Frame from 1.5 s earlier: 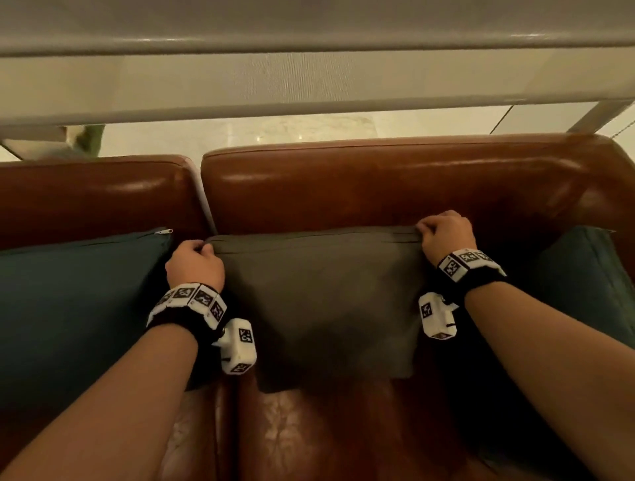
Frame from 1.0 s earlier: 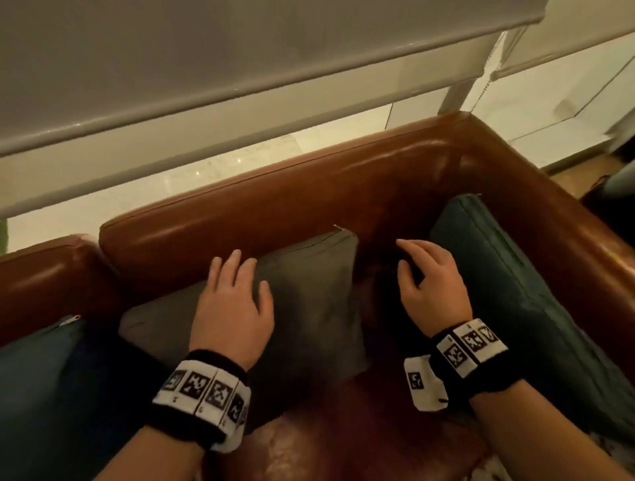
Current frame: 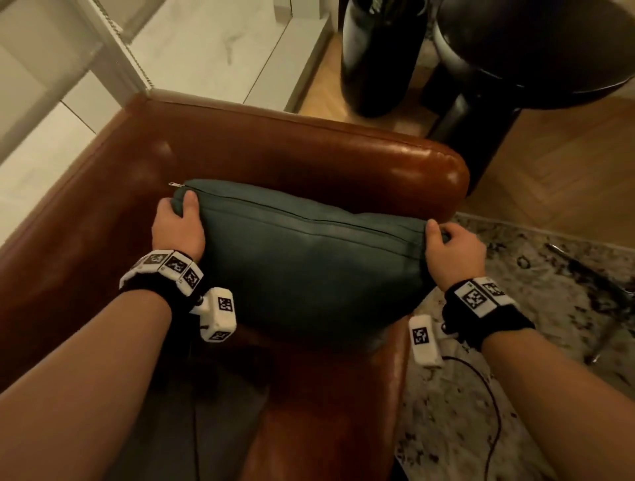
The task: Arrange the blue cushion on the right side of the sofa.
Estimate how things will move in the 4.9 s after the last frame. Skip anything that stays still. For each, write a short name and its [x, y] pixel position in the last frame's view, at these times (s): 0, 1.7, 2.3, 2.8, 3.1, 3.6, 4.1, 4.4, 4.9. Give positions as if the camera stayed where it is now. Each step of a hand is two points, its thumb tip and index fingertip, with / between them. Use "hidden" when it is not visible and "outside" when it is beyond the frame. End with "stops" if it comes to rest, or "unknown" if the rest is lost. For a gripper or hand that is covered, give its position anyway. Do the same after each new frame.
blue zippered cushion: [310, 266] [323, 272] [320, 274] [316, 275] [320, 276] [322, 274] [313, 278] [316, 274] [310, 279]
left hand: [187, 192]/[190, 208] [215, 240]/[213, 229] [210, 229]/[202, 216] [178, 233]/[175, 222] [178, 198]/[165, 176] [268, 215]/[265, 198] [213, 194]/[204, 191] [270, 256]/[273, 220] [250, 242]/[245, 209]
right hand: [433, 219]/[429, 237] [424, 279]/[423, 267] [451, 258]/[448, 247] [455, 250]/[451, 244] [470, 233]/[470, 216] [397, 228]/[404, 208] [381, 220]/[388, 198] [354, 274]/[352, 239] [370, 311]/[364, 280]

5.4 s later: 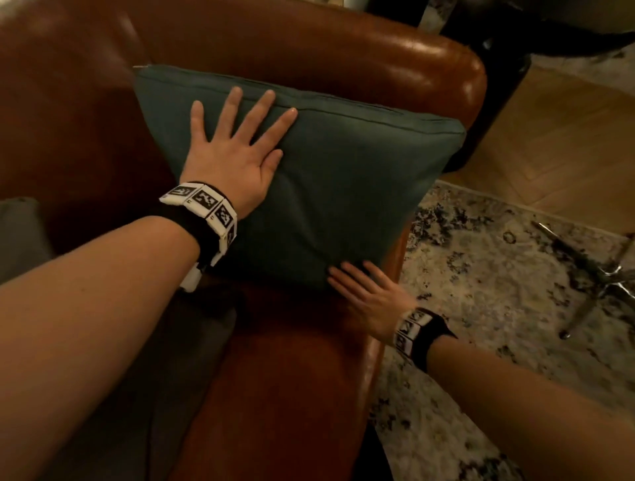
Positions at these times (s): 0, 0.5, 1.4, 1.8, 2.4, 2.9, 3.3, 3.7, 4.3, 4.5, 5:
blue zippered cushion: [298, 181] [305, 178] [286, 183] [303, 187] [293, 173] [291, 161] [304, 174] [300, 185] [299, 184] [295, 178] [308, 179]
left hand: [279, 149]/[288, 107] [229, 176]/[192, 144] [189, 227]/[188, 224] [191, 226]/[187, 220] [162, 130]/[160, 108] [121, 87]/[95, 53] [110, 72]/[102, 63] [261, 125]/[271, 94] [129, 72]/[131, 99] [122, 61]/[130, 90] [304, 119]/[312, 98]
right hand: [349, 308]/[332, 274] [356, 182]/[342, 143] [164, 54]/[171, 53] [129, 59]/[150, 68] [136, 38]/[152, 57] [168, 73]/[164, 41] [372, 145]/[385, 114] [321, 133]/[324, 105] [456, 154]/[450, 154] [456, 155]/[452, 154] [372, 133]/[376, 107]

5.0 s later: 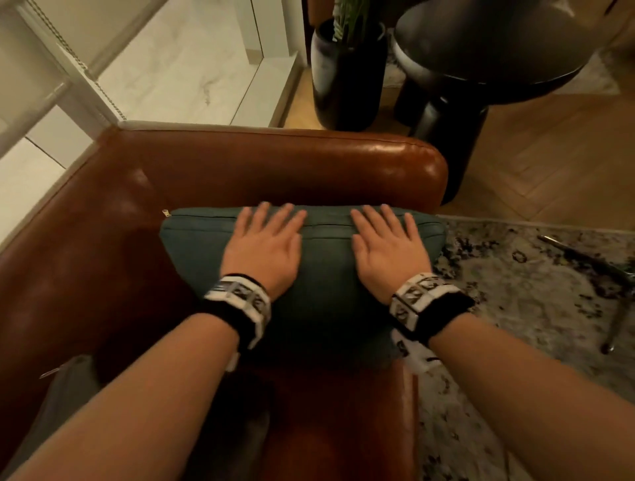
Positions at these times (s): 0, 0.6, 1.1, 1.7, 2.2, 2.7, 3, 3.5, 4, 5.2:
blue zippered cushion: [310, 283] [305, 284] [302, 278] [296, 274] [310, 280] [301, 285] stops
left hand: [297, 238]/[301, 213] [204, 231]/[199, 208] [345, 238]/[343, 215] [430, 231]/[423, 216] [300, 240]/[299, 216] [251, 238]/[251, 216] [308, 252]/[306, 217] [329, 248]/[323, 215] [271, 240]/[270, 211] [168, 221]/[170, 238]
right hand: [356, 235]/[355, 209] [439, 241]/[436, 234] [418, 259]/[417, 256] [390, 260]/[403, 256] [374, 252]/[373, 219] [351, 236]/[352, 211] [413, 280]/[410, 263] [404, 311]/[408, 295] [297, 362]/[278, 334] [441, 225]/[439, 241]

